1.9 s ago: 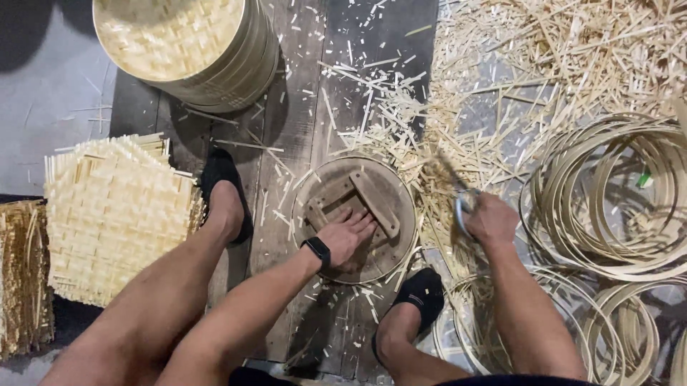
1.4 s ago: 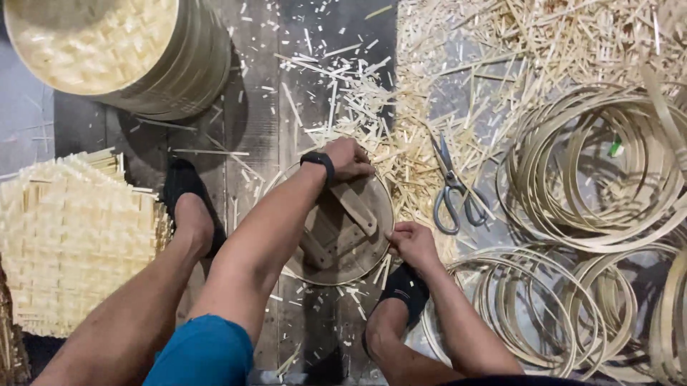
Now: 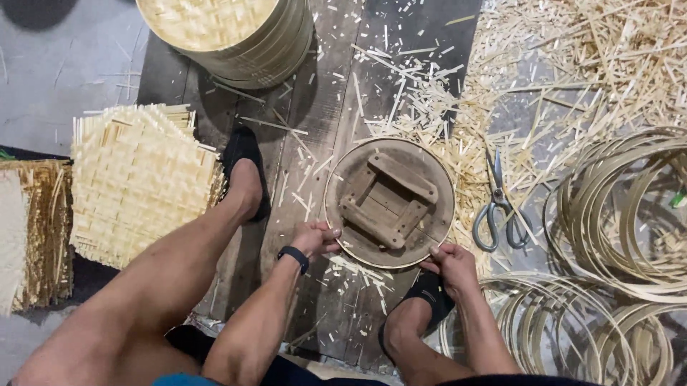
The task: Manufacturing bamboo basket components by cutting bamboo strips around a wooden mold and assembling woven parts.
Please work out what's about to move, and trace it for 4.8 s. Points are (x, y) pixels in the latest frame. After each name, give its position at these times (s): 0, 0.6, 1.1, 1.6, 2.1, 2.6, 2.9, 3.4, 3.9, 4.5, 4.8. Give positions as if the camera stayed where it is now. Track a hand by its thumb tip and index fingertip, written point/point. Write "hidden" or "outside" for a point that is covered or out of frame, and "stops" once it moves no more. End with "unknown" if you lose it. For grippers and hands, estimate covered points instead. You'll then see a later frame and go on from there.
round wooden mold: (389, 202) (408, 169) (450, 244) (437, 233) (417, 247) (398, 189) (401, 190) (407, 189) (416, 189) (425, 187) (394, 176)
round woven bamboo tray: (389, 204) (382, 165) (372, 140) (372, 175) (386, 182) (308, 3) outside outside outside stops
woven bamboo mat: (144, 188) (144, 188) (144, 188) (144, 188) (144, 188) (144, 188) (144, 188) (144, 188) (144, 188) (92, 170) (179, 40)
left hand: (336, 232)/(331, 228) (369, 191)/(350, 156) (311, 127)/(319, 123) (321, 108)/(323, 117) (421, 267)/(425, 227) (292, 108)/(302, 101) (209, 46)/(214, 25) (209, 55)/(221, 28) (213, 140)/(200, 95) (91, 187)/(99, 192) (182, 173)/(185, 150)
right hand: (434, 247)/(433, 249) (389, 188)/(405, 173) (457, 223)/(440, 211) (475, 253)/(447, 236) (433, 259)/(418, 257) (443, 247)/(430, 244) (447, 244)/(436, 240) (447, 244)/(437, 240) (457, 243)/(447, 239) (462, 237)/(452, 234) (478, 217)/(461, 216)

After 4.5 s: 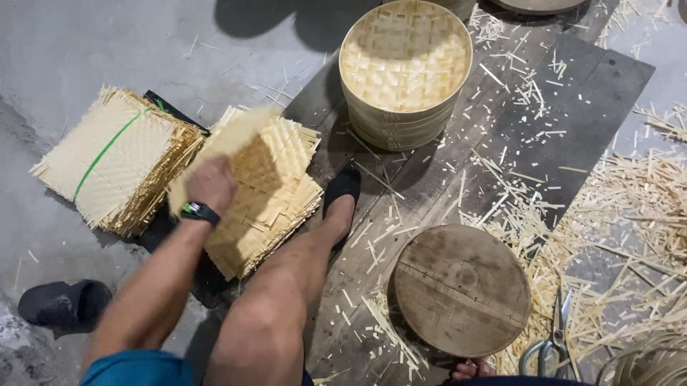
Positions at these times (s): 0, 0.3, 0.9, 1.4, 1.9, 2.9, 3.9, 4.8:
round wooden mold: (460, 291) (454, 270) hidden hidden hidden hidden hidden hidden
woven bamboo mat: (228, 150) (427, 117) (461, 291) (466, 282) (471, 278) (455, 283) (475, 282) (475, 282)
bamboo hoop: hidden hidden hidden hidden hidden outside (519, 280) (488, 284)
left hand: (225, 163)/(225, 169) (371, 202)/(384, 187) (401, 249)/(386, 234) (404, 255)/(397, 250) (416, 261)/(410, 249) (412, 253)/(395, 219) (429, 200)/(430, 219) (419, 243)/(416, 237)
right hand: (482, 357)/(471, 348) (527, 345)/(507, 336) (504, 343)/(506, 345) (444, 317)/(464, 293) (447, 316)/(467, 293) outside (623, 313)/(585, 305) (540, 315)/(551, 314)

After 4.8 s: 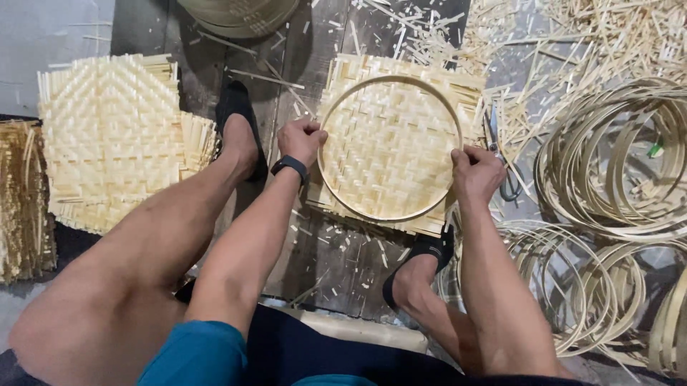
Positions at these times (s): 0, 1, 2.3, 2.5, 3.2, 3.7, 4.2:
bamboo hoop: (391, 148) (387, 152) (397, 135) (398, 137) (387, 155) (387, 155) (396, 141)
left hand: (324, 133)/(319, 128) (327, 136)/(323, 130) (409, 79)/(397, 86) (411, 72)/(398, 86) (316, 96)/(312, 79) (304, 119)/(303, 127) (282, 97)/(304, 100)
right hand: (458, 150)/(469, 145) (458, 159)/(465, 158) (452, 78)/(450, 93) (456, 93)/(448, 121) (472, 141)/(477, 143) (488, 170)/(484, 177) (520, 153)/(484, 144)

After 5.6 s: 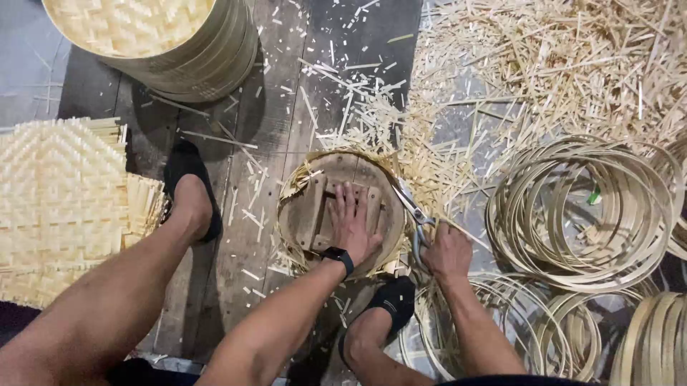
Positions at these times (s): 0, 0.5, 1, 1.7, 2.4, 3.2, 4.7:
metal scissors: (416, 218) (420, 216) (414, 214) (416, 216) (420, 218) (403, 213) (401, 208)
left hand: (379, 235)/(363, 187) (370, 246)/(368, 196) (348, 263)/(377, 217) (367, 257)/(353, 210) (335, 268)/(353, 219) (376, 232)/(352, 182) (381, 247)/(355, 205)
right hand: (418, 241)/(441, 231) (419, 232)/(439, 232) (413, 225)/(439, 218) (416, 229)/(436, 225) (429, 233)/(435, 226) (406, 220)/(426, 210) (422, 213)/(434, 210)

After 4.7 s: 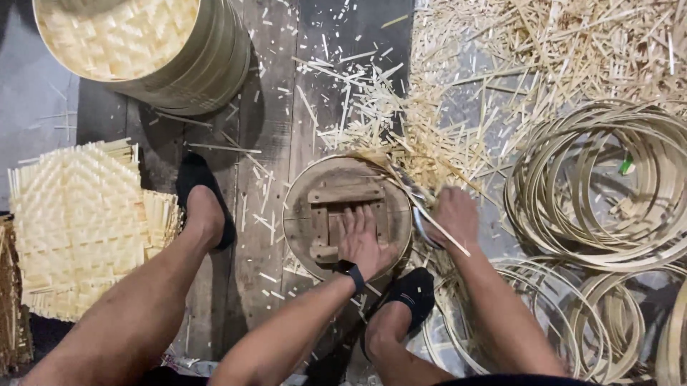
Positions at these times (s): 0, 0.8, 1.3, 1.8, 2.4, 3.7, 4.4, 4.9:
metal scissors: (416, 204) (432, 204) (472, 193) (455, 206) stops
round wooden mold: (347, 218) (356, 225) (358, 229) (354, 229) (351, 226) (351, 201) (408, 239) (385, 236)
woven bamboo mat: (347, 218) (357, 225) (359, 228) (356, 227) (351, 227) (344, 205) (326, 157) (322, 178)
bamboo hoop: (347, 218) (357, 225) (359, 228) (356, 227) (351, 227) (344, 205) (326, 157) (322, 178)
left hand: (395, 246)/(365, 205) (361, 259)/(376, 230) (387, 170)/(386, 162) (392, 178)/(384, 170) (310, 181)/(308, 176) (323, 247)/(309, 239) (271, 149)/(276, 137) (255, 116)/(255, 138)
right hand: (439, 207)/(451, 203) (438, 221)/(459, 210) (452, 232)/(474, 220) (408, 234)/(411, 236) (424, 239)/(440, 229) (356, 226)/(378, 190) (429, 221)/(404, 205) (416, 249)/(399, 243)

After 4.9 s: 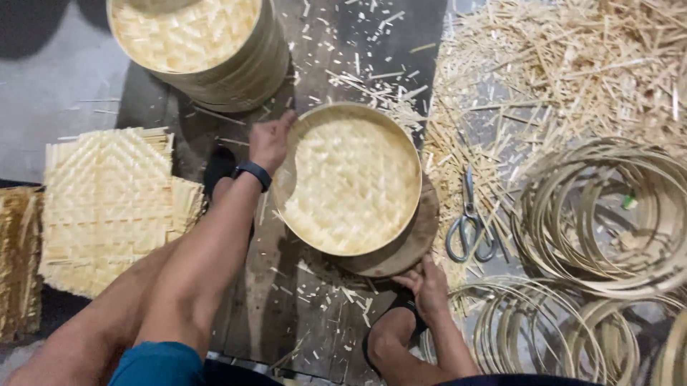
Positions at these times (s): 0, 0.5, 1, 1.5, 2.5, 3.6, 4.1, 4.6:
round wooden mold: (399, 241) (415, 266) (387, 220) (393, 217) (394, 203) hidden hidden hidden
woven bamboo mat: (347, 179) (371, 199) outside outside (176, 35) stops
bamboo hoop: (347, 179) (371, 199) outside outside (176, 35) stops
woven bamboo mat: (107, 198) (107, 198) (107, 198) (107, 198) (134, 208) (377, 213) (379, 206) (382, 212)
left hand: (292, 115)/(288, 136) (389, 273)/(402, 245) (201, 87)/(205, 71) (179, 90)/(197, 67) (160, 231)/(162, 237) (318, 199)/(297, 184) (326, 207)/(312, 205) (338, 168)/(337, 153)
right hand: (429, 256)/(411, 251) (433, 268)/(417, 274) (437, 265)/(425, 261) (443, 261)/(429, 260) (400, 270)/(395, 271) (429, 223)/(442, 216) (365, 244)/(374, 214) (361, 246)/(373, 212)

